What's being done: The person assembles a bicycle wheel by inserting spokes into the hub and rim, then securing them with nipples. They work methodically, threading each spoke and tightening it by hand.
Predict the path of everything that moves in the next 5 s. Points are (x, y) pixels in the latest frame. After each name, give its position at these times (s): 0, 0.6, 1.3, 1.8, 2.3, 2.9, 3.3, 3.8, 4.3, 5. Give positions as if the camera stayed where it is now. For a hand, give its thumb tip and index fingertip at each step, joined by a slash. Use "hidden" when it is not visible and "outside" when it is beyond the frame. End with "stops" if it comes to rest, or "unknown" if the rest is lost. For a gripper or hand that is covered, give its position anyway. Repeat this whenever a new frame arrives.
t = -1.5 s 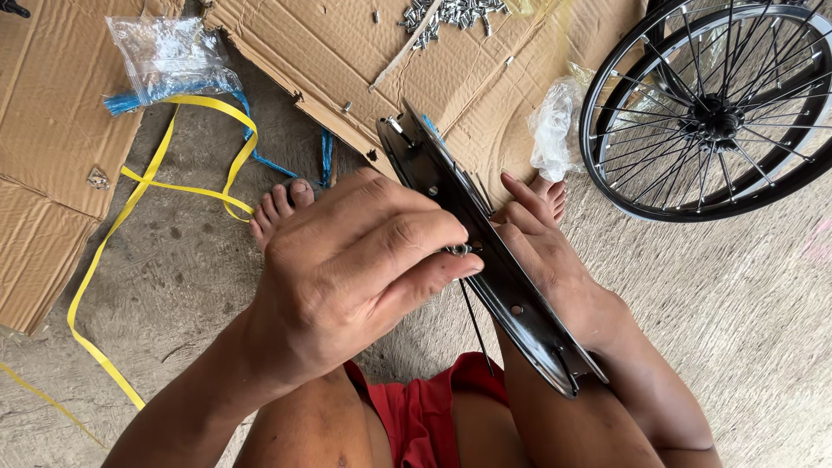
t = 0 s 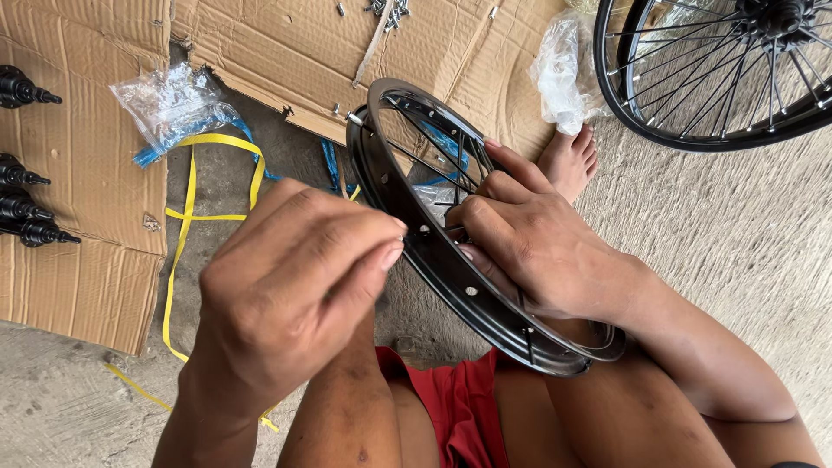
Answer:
black wheel rim with hub and loose spokes: (481, 227) (486, 225) (490, 223) (571, 171) (549, 187) (519, 178) (508, 181) (494, 183) (486, 186) (486, 190)
silver spoke nipple: hidden (405, 231) (416, 225) (560, 138) (519, 151) (471, 144) (446, 147) (408, 149) (393, 154) (381, 160)
left hand: (401, 237)/(387, 218) (404, 245)/(407, 210) (417, 240)/(400, 204) (347, 8)/(330, 5) (335, 38)/(324, 24) (315, 50)/(315, 32) (338, 129)/(328, 119) (497, 314)/(503, 288) (500, 311)/(502, 283) (495, 307)/(498, 283)
right hand: (459, 255)/(456, 229) (464, 250)/(464, 227) (468, 245)/(471, 226) (558, 190)/(550, 161) (546, 217)/(545, 162) (511, 211)/(514, 174) (492, 209)/(499, 177) (479, 218)/(480, 170) (466, 203)/(474, 176) (450, 199)/(473, 186)

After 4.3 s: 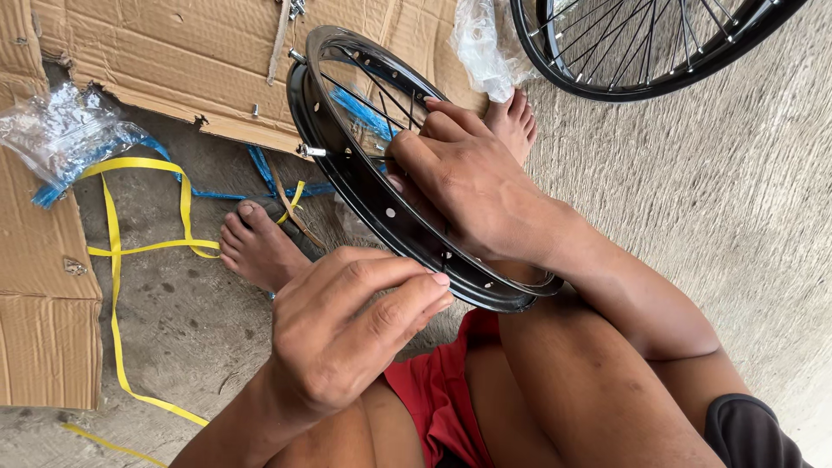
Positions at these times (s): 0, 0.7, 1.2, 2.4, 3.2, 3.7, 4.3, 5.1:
silver spoke nipple: (313, 151) (299, 160) (299, 164) (298, 162) (295, 168) stops
left hand: (445, 298)/(439, 271) (441, 295)/(436, 271) (450, 288)/(428, 266) (422, 288)/(431, 270) (423, 296)/(436, 282) (428, 287)/(421, 275) (431, 287)/(411, 271) (431, 283)/(416, 269)
right hand: (401, 190)/(405, 161) (382, 189)/(404, 171) stops

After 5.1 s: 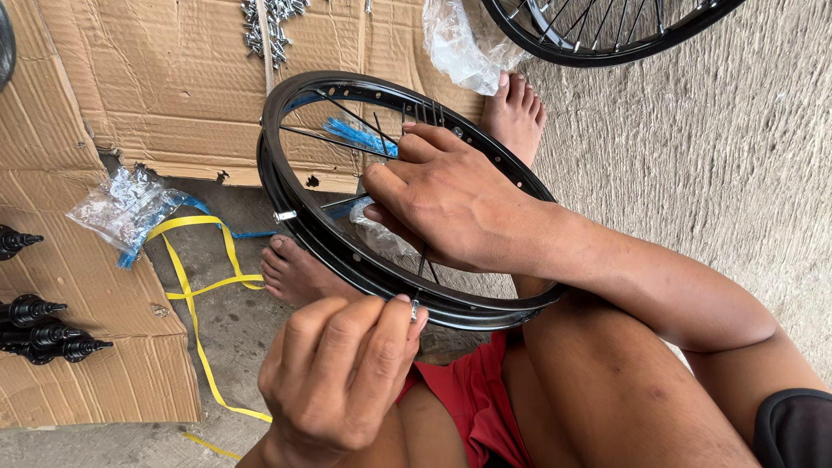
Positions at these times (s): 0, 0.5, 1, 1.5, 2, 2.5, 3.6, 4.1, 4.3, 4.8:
left hand: (418, 304)/(399, 293) (427, 300)/(394, 290) (422, 319)/(396, 296) (412, 313)/(395, 296) (417, 316)/(404, 296) (421, 312)/(398, 293) (416, 308)/(411, 294) (414, 306)/(401, 294) (419, 307)/(404, 297) (427, 330)/(383, 300)

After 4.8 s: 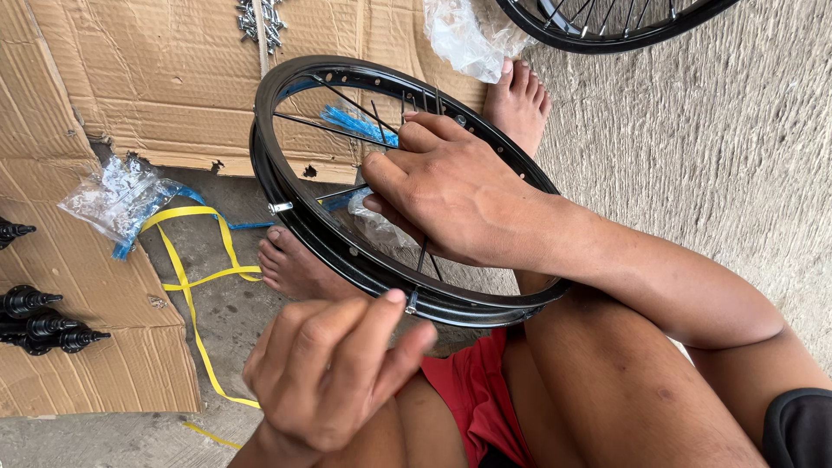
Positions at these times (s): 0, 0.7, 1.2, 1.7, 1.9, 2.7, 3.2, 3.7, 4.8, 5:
black wheel rim with hub and loose spokes: (410, 191) (485, 50) (477, 72) (476, 77) (486, 75) (472, 101) (465, 102) (412, 144) (448, 108) (459, 107)
silver spoke nipple: (281, 207) outside hidden hidden hidden outside outside outside hidden hidden
silver spoke nipple: (412, 303) (764, 140) (675, 159) (631, 206) (625, 211) (621, 195) (565, 236) (578, 274) (603, 231) (597, 227)
left hand: (426, 326)/(381, 295) (447, 236)/(406, 201) (453, 185)/(446, 140) (436, 135)/(419, 91) (434, 133)/(418, 75) (421, 100)/(408, 126) (426, 92)/(420, 109) (398, 130)/(346, 96) (417, 122)/(364, 76) (427, 115)/(397, 76)
right hand: (367, 204)/(387, 179) (486, 62)/(480, 68) (448, 83)/(471, 65) (423, 113)/(465, 71) (424, 116)/(466, 77) (433, 111)/(473, 87) (408, 149)/(458, 110) (399, 176)/(454, 121) (413, 151)/(463, 92) (411, 157)/(461, 100)

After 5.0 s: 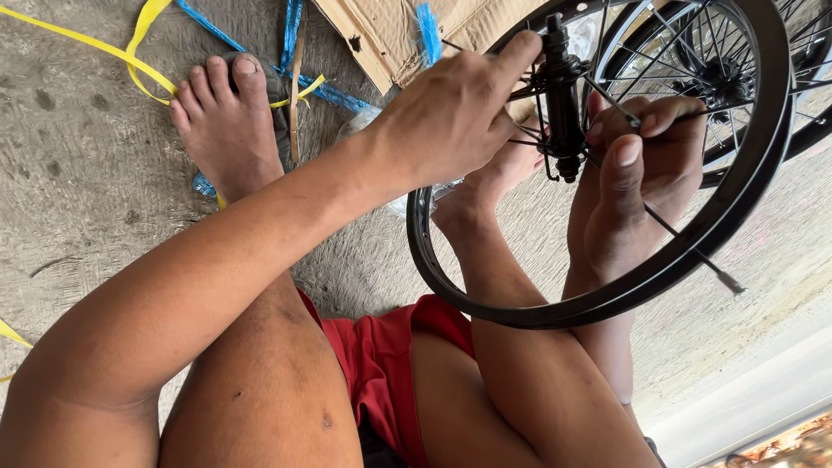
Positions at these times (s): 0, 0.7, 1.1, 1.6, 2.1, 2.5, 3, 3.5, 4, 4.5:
black wheel rim with hub and loose spokes: (595, 133) (600, 132) (599, 133) (598, 131) (599, 138) (598, 139) (597, 142) (596, 144) (599, 145) (603, 150)
silver spoke nipple: (731, 282) (727, 286) (730, 291) (725, 295) (721, 299) (724, 298) (718, 303) (727, 298) (732, 297) (734, 296)
left hand: (512, 108)/(521, 58) (502, 101)/(510, 56) (529, 98)/(526, 22) (529, 108)/(526, 53) (511, 105)/(514, 85) (517, 109)/(519, 80) (501, 131)/(493, 90) (497, 124)/(477, 118) (476, 127)/(477, 111) (469, 128)/(467, 123)
right hand: (625, 148)/(641, 135) (621, 151)/(641, 141) (621, 151)/(640, 140) (623, 153)/(639, 143) (612, 156)/(636, 147) (613, 156)/(636, 145) (610, 160)/(634, 147) stops

